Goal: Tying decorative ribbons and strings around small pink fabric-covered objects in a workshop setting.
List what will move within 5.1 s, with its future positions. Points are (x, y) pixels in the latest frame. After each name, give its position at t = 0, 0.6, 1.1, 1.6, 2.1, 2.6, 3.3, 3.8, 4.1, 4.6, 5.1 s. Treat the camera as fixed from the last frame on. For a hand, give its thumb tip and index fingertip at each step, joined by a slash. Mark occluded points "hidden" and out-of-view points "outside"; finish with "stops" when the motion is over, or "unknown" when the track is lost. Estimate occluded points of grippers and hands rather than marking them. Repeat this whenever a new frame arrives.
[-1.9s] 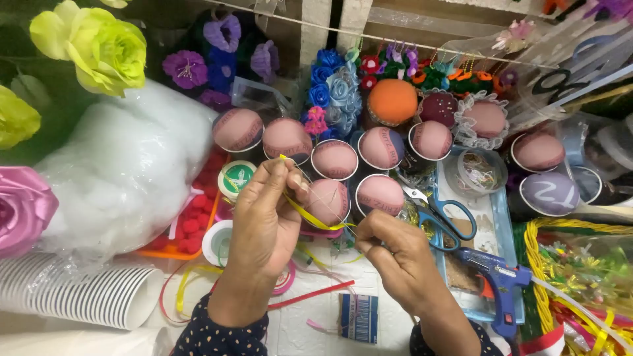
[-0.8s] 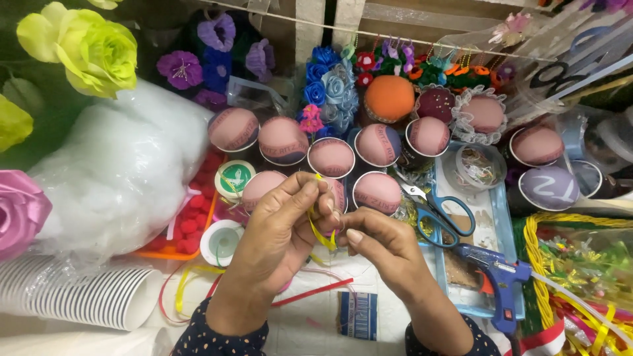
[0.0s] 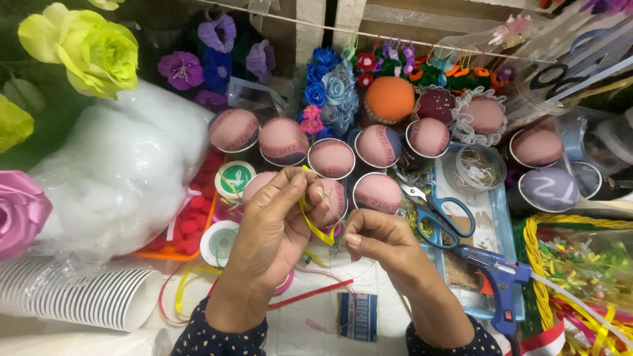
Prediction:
thin yellow ribbon: (314, 228) (344, 244) (339, 241) (337, 237) (337, 237) (330, 231) (331, 235) (332, 235) (329, 232) (311, 229) (307, 240)
sewing needle with white thread: (341, 223) (388, 211) (363, 206) (358, 213) (360, 211) (355, 210) (361, 217) (365, 215) (361, 219) hidden hidden
left hand: (302, 179)/(311, 177) (361, 204)/(366, 210) (348, 202)/(353, 204) (339, 197)/(344, 197) (338, 196)/(343, 198) (327, 190)/(333, 195) (333, 193)/(338, 196) (332, 192)/(338, 196) (327, 192)/(332, 195) (291, 176)/(302, 179) (289, 178)/(298, 182)
right hand: (348, 237)/(350, 245) (406, 203)/(400, 205) (365, 215)/(367, 219) (361, 223)/(375, 240) (363, 222)/(363, 241) (366, 223)/(368, 242) (380, 230)/(371, 239) (377, 224)/(376, 236) (375, 228)/(378, 239) (461, 355)/(395, 329) unknown

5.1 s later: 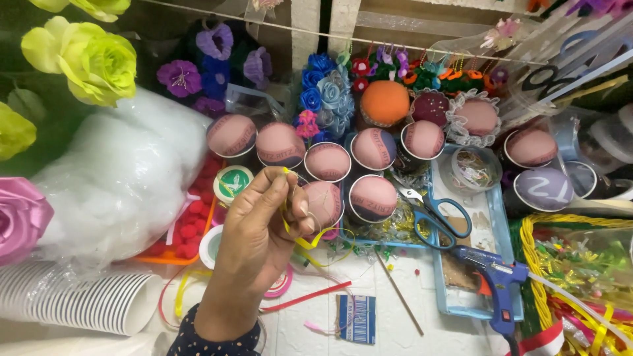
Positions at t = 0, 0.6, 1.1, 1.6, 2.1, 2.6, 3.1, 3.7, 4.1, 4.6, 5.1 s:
thin yellow ribbon: (302, 240) (298, 246) (302, 247) (305, 238) (365, 209) (319, 238) (321, 235) (321, 232) stops
sewing needle with white thread: hidden (327, 237) (324, 238) (352, 207) (382, 212) (349, 211) (350, 222) (351, 217) (354, 217) (354, 215) (357, 210)
left hand: (283, 180)/(292, 184) (289, 181)/(298, 185) (294, 183)/(302, 189) (299, 178)/(308, 182) (363, 211)/(367, 215) (323, 191)/(330, 195) stops

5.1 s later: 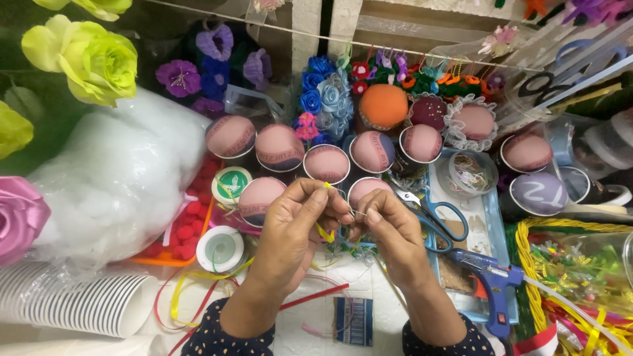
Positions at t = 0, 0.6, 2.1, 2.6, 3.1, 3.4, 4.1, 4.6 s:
thin yellow ribbon: (324, 233) (324, 234) (352, 244) (267, 240) (272, 245) (274, 246) (276, 248) (274, 257)
sewing needle with white thread: (358, 213) (355, 212) (333, 201) (339, 193) (328, 189) (330, 185) (378, 199) (340, 231)
left hand: (324, 192)/(330, 197) (324, 191)/(329, 196) (342, 242)/(344, 249) (235, 180)/(242, 179) (252, 188)/(260, 187) (253, 188)/(262, 186) (252, 191)/(262, 189) (256, 187)/(264, 186)
right hand: (371, 213)/(365, 224) (363, 217)/(368, 204) (349, 251)/(338, 209) (350, 219)/(337, 202) (330, 230)/(325, 194) (340, 226)/(334, 190) (389, 210)/(381, 205) (344, 249)/(349, 243)

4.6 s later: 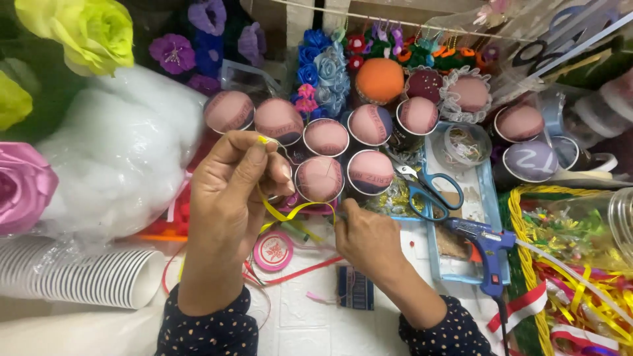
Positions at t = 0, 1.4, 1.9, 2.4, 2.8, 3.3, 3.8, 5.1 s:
thin yellow ribbon: (280, 216) (264, 246) (324, 239) (311, 233) (371, 307) (340, 335) (318, 315) (335, 307)
sewing needle with white thread: (339, 203) (492, 217) (461, 231) (425, 246) (394, 260) (437, 229) (411, 232) (383, 242)
left hand: (260, 149)/(267, 148) (215, 178)/(225, 180) (310, 214)/(315, 213) (302, 231)/(306, 234) (366, 299)/(367, 310) (338, 324)/(337, 330) outside (356, 267)/(358, 269)
right hand: (343, 219)/(348, 214) (529, 240)/(525, 242) unknown

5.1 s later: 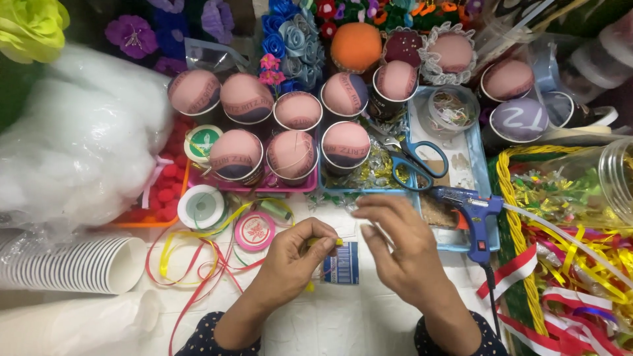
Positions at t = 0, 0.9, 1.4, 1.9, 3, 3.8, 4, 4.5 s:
sewing needle with white thread: (354, 212) (349, 212) (327, 222) (328, 220) (329, 223) (330, 223) (335, 221) (328, 219)
left hand: (331, 240)/(335, 242) (312, 218)/(316, 219) (315, 219)/(318, 222) (319, 224)/(323, 224) (320, 225)/(324, 228) (323, 227)/(325, 229) (326, 228)/(329, 229) (323, 226)/(324, 226)
right hand: (365, 225)/(354, 217) (355, 214)/(352, 216) (339, 224)/(333, 225) (341, 223)/(334, 223) (343, 222)/(336, 223) (340, 225)/(333, 225) (340, 223)/(338, 207) (336, 221)/(331, 214)

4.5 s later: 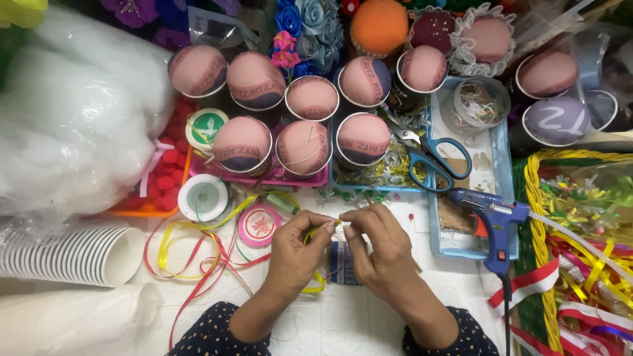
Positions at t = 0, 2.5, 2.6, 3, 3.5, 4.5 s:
sewing needle with white thread: (341, 222) hidden hidden (368, 215) (322, 227) (326, 227)
left hand: (333, 225)/(334, 225) (314, 213)/(316, 214) (316, 216)/(318, 217) stops

